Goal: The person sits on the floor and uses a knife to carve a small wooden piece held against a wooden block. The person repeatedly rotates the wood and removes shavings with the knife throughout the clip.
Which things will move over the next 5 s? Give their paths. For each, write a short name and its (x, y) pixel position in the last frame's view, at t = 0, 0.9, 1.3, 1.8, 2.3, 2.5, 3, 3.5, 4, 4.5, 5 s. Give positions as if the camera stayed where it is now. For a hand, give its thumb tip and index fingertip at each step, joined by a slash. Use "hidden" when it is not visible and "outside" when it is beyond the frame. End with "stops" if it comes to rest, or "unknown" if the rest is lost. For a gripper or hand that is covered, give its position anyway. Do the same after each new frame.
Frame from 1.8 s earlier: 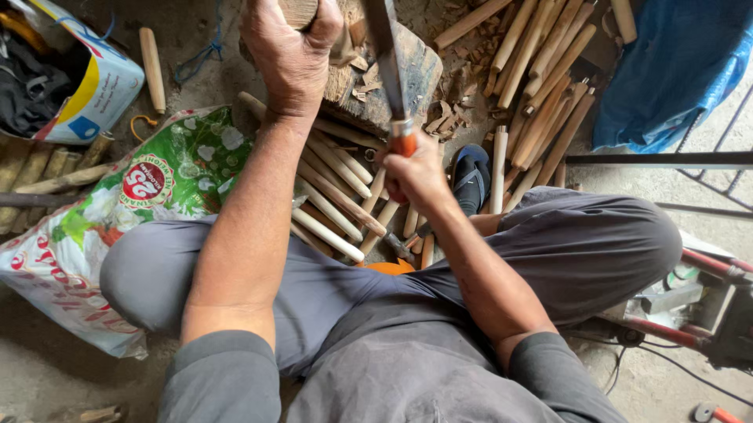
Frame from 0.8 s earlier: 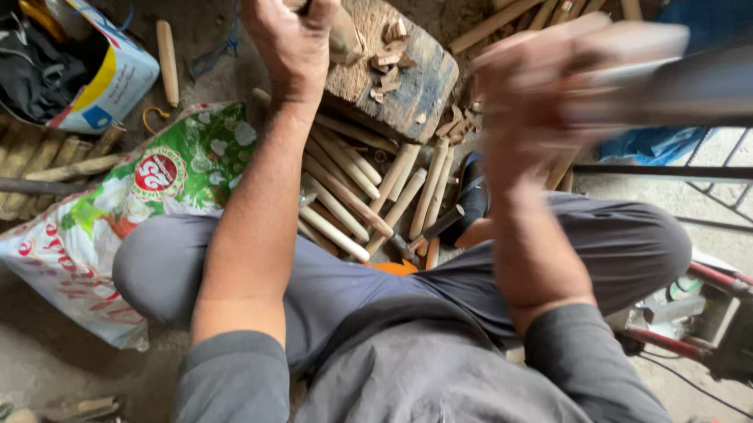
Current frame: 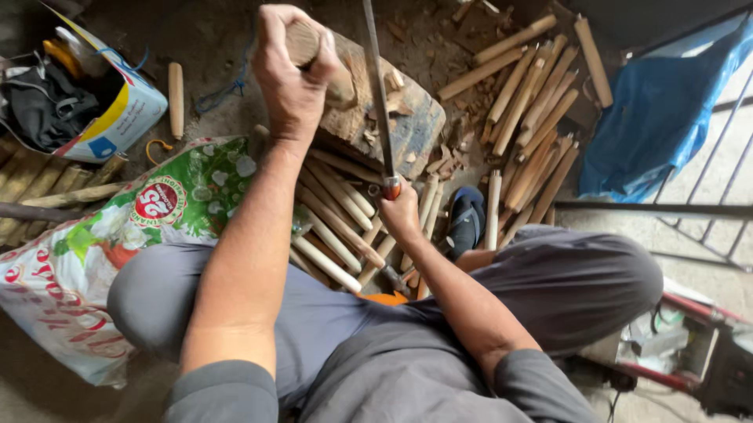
machete with orange handle: (381, 115) (377, 115) (424, 94) (570, 93) (473, 69) (433, 94) (606, 57) (461, 69) (412, 93) (383, 116) (622, 87)
curved, partly carved wooden piece: (322, 65) (314, 74) (320, 71) (325, 79) (319, 63) (323, 65) (327, 65) (330, 71) (323, 53) (326, 73) (319, 70)
left hand: (321, 39)/(296, 36) (313, 45)/(298, 41) (318, 44)/(304, 39) (321, 56)/(297, 38) (315, 50)/(292, 32) (318, 41)/(291, 24) (320, 33)/(292, 15) (320, 30)/(299, 19) (310, 30)/(274, 7) (314, 38)/(290, 27) (317, 41)/(299, 33)
right hand: (378, 178)/(382, 175) (374, 188)/(384, 184) (397, 150)/(402, 166) (452, 128)/(456, 133) (434, 120)/(444, 130) (402, 148)/(398, 133) (468, 93)/(473, 99) (438, 128)/(442, 128) (399, 182)/(406, 175) (381, 187)/(391, 182) (474, 113)/(478, 113)

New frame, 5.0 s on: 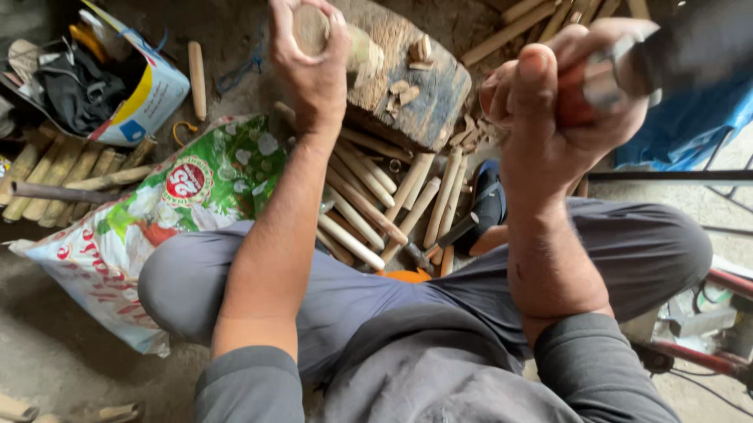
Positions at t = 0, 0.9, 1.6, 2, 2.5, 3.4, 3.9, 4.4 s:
machete with orange handle: (676, 56) (395, 106) (409, 87) (411, 81) (409, 74) (410, 76) (395, 75) (407, 73)
curved, partly carved wooden piece: (341, 45) (351, 66) (320, 68) (345, 96) (344, 83) (338, 86) (341, 96) (349, 79)
left hand: (339, 13)/(320, 5) (334, 30)/(316, 28) (279, 77)/(270, 77) (339, 134)/(326, 116) (351, 137)/(336, 104) (331, 110)/(321, 105) (329, 100)/(326, 106) (355, 125)/(322, 87)
right hand: (505, 88)/(509, 88) (404, 175)/(406, 167) (400, 168)/(412, 162) (399, 163)/(411, 154) (401, 163)/(412, 156) (403, 166)/(415, 158) (404, 159)/(415, 158) (407, 156)/(415, 152)

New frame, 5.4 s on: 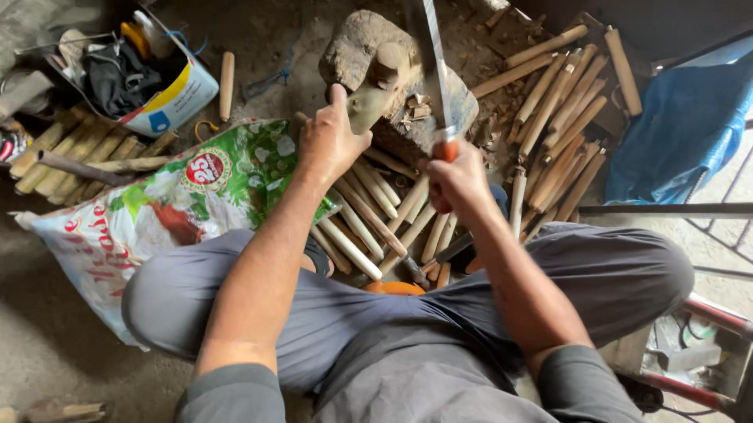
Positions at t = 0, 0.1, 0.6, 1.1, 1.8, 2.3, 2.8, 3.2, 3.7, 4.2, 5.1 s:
machete with orange handle: (440, 73) (529, 55) (415, 82) (706, 109) (472, 85) (406, 108) (695, 115) (422, 112) (429, 99) (441, 100) (694, 127)
curved, partly carved wooden piece: (373, 94) (371, 96) (361, 89) (371, 106) (369, 101) (368, 117) (362, 99) (367, 104) (368, 92) (368, 93) (366, 104)
left hand: (365, 136)/(341, 98) (363, 137)/(341, 98) (359, 137)/(334, 100) (367, 141)/(342, 108) (369, 126)/(355, 94) (374, 127)/(361, 94) (365, 118)/(354, 93) (360, 127)/(349, 103) (365, 125)/(343, 89) (356, 89)/(343, 82) (363, 107)/(348, 100)
right hand: (430, 163)/(438, 157) (493, 128)/(503, 122) (401, 174)/(408, 175) (524, 105)/(517, 93) (449, 165)/(461, 164) (395, 180)/(398, 174) (506, 124)/(506, 115) (408, 188)/(414, 185) (412, 176)/(425, 175) (432, 165)/(444, 169) (513, 120)/(513, 120)

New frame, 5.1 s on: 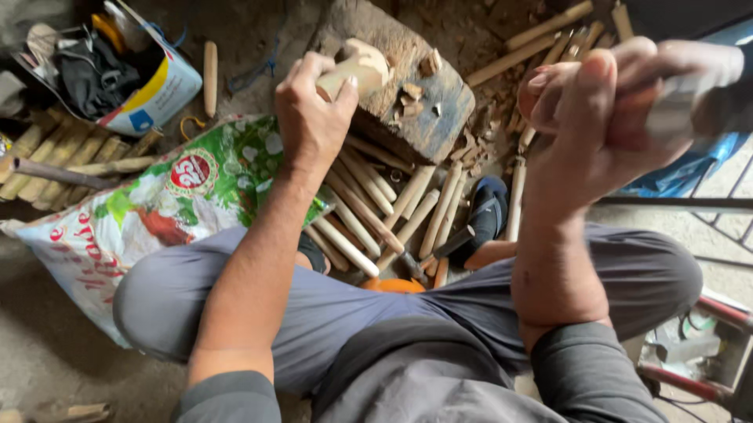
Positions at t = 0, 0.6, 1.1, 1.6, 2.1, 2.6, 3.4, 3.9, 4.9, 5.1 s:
machete with orange handle: (718, 103) (508, 46) (393, 69) (478, 79) (540, 64) (411, 85) (549, 61) (459, 69) (702, 101) (407, 80)
curved, partly carved wooden piece: (353, 74) (337, 51) (334, 45) (359, 68) (359, 77) (359, 93) (357, 77) (364, 95) (349, 65) (365, 81)
left hand: (350, 78)/(332, 69) (323, 54)/(306, 44) (336, 64)/(319, 51) (354, 94)/(342, 77) (352, 96)/(338, 79) (353, 97)/(340, 82) (352, 107)/(341, 93) (357, 106)/(343, 91) (341, 71)/(325, 57) (356, 77)/(341, 60)
right hand: (514, 94)/(515, 94) (463, 104)/(471, 108) (388, 166)/(393, 155) (433, 125)/(441, 121) (465, 119)/(475, 130) (410, 158)/(417, 152) (457, 108)/(466, 114) (432, 128)/(443, 131) (494, 98)/(505, 96) (405, 143)/(406, 131)

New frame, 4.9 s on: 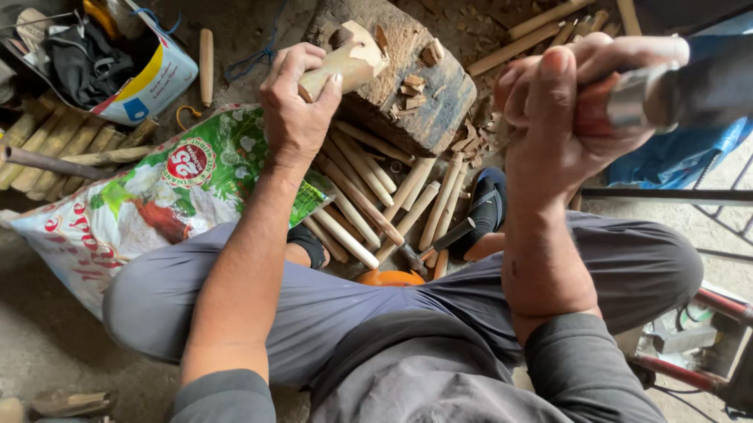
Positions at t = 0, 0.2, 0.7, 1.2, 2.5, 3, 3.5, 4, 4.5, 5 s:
machete with orange handle: (700, 94) (404, 80) (411, 62) (558, 67) (416, 66) (408, 82) (599, 58) (420, 71) (404, 86) (418, 74)
curved, partly carved wooden piece: (344, 66) (359, 81) (354, 74) (346, 53) (352, 63) (353, 73) (356, 61) (348, 73) (358, 62) (341, 36)
left hand: (336, 72)/(319, 58) (350, 78)/(334, 62) (352, 83)/(328, 48) (341, 46)/(308, 37) (358, 70)/(334, 45) (349, 68)/(324, 42) (353, 66)/(322, 57) (347, 58)/(313, 53) (348, 20)/(313, 19) outside
right hand: (489, 96)/(499, 94) (404, 142)/(404, 130) (402, 155)/(413, 147) (490, 131)/(495, 138) (416, 155)/(426, 147) (413, 147)/(412, 143) (478, 110)/(486, 116) (412, 163)/(420, 153) (396, 160)/(397, 145) (411, 167)/(420, 155)

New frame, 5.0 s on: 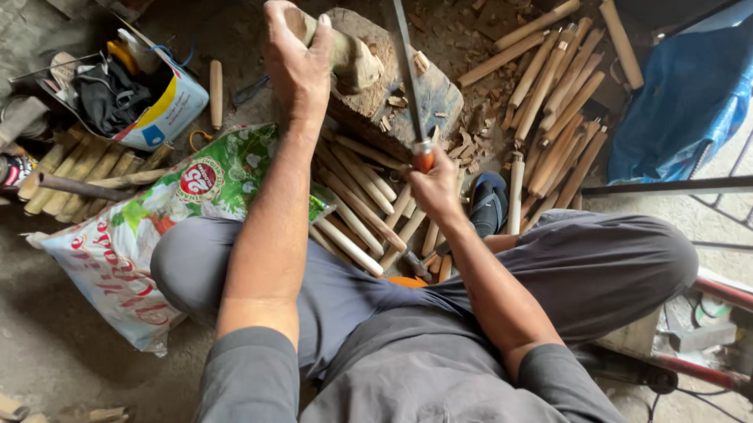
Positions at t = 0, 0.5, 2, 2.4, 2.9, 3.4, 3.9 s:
machete with orange handle: (409, 82) (398, 100) (658, 129) (413, 92) (396, 91) (677, 52) (426, 93)
curved, partly carved wooden piece: (338, 51) (351, 68) (344, 47) (348, 53) (345, 54) (337, 49) (334, 62)
left hand: (327, 18)/(302, 16) (332, 22)/(303, 16) (317, 7)/outside (314, 9)/(281, 9) (317, 5)/(290, 16) (291, 1)/(275, 16) outside
right hand: (407, 169)/(415, 157) (404, 166)/(407, 152) (452, 119)/(453, 115) (409, 174)/(421, 167) (393, 172)/(398, 166) (523, 96)/(519, 99) (416, 172)/(424, 166)

